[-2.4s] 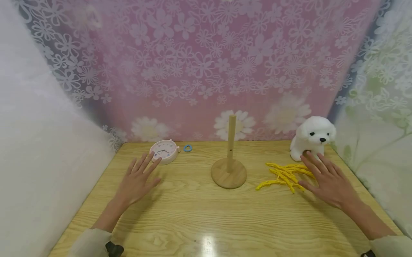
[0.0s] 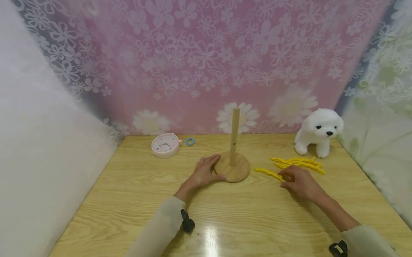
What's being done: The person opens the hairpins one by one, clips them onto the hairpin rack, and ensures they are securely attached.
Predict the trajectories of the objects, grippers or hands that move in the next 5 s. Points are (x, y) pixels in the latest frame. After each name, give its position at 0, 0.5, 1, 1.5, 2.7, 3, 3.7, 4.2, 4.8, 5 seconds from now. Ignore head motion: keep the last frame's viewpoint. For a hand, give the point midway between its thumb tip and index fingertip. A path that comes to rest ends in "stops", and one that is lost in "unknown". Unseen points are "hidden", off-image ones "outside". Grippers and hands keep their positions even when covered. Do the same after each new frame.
yellow branch-shaped hairpin: (270, 173) (268, 166) (268, 158) (261, 159) (237, 161) (236, 161) stops
right hand: (282, 180) (280, 169) (281, 161) (275, 162) (249, 161) (248, 160) (246, 162) (246, 162) (263, 161) (272, 164)

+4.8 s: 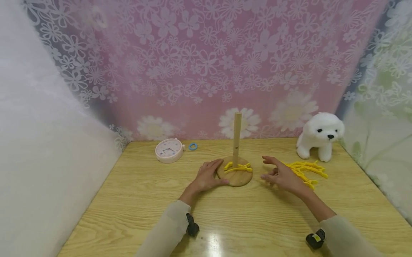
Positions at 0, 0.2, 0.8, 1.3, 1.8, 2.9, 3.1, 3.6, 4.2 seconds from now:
yellow branch-shaped hairpin: (293, 177) (293, 177) (293, 177) (294, 177) (286, 181) (287, 180) (285, 179) (281, 173) (273, 165)
right hand: (265, 165) (274, 168) (304, 179) (304, 184) (299, 186) (299, 179) (298, 179) (294, 176) (288, 166)

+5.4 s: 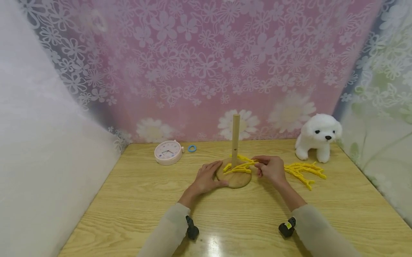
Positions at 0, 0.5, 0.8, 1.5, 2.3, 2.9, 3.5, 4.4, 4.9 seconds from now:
yellow branch-shaped hairpin: (245, 163) (238, 164) stops
yellow branch-shaped hairpin: (301, 178) (301, 178) (301, 178) (301, 178) (301, 178) (301, 178) (301, 178) (294, 179) (292, 178)
right hand: (259, 161) (252, 162) (251, 163) (249, 164) (273, 169) (300, 172) (307, 179) (305, 186) (304, 179)

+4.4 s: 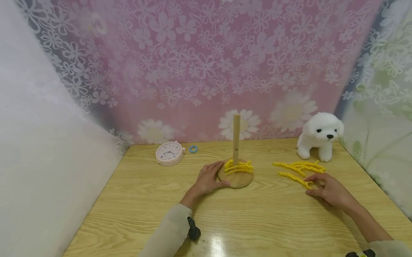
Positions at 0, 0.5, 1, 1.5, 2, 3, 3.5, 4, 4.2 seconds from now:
yellow branch-shaped hairpin: (295, 178) (294, 178) (287, 165) (276, 159) (265, 157) (240, 156) (238, 158) (238, 162) (238, 162)
right hand: (307, 186) (306, 178) (300, 167) (288, 161) (278, 158) (254, 155) (252, 157) stops

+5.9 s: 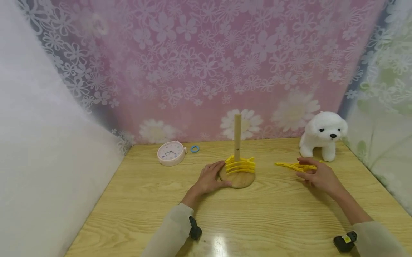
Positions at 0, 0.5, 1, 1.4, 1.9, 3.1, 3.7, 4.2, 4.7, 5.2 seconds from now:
yellow branch-shaped hairpin: (290, 166) (291, 166) (287, 170) (289, 171) (291, 170) (280, 155) (256, 151) (242, 154) (239, 154) (239, 157)
right hand: (300, 166) (304, 171) (301, 173) (302, 174) (303, 170) (294, 156) (270, 150) (257, 153) (252, 154) (252, 154)

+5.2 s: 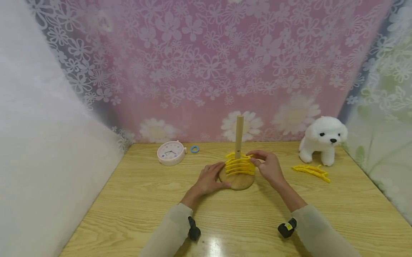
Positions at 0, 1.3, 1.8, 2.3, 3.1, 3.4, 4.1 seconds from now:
right hand: (253, 156) (278, 160) (309, 165) (322, 172) (326, 181) (323, 178) (317, 171)

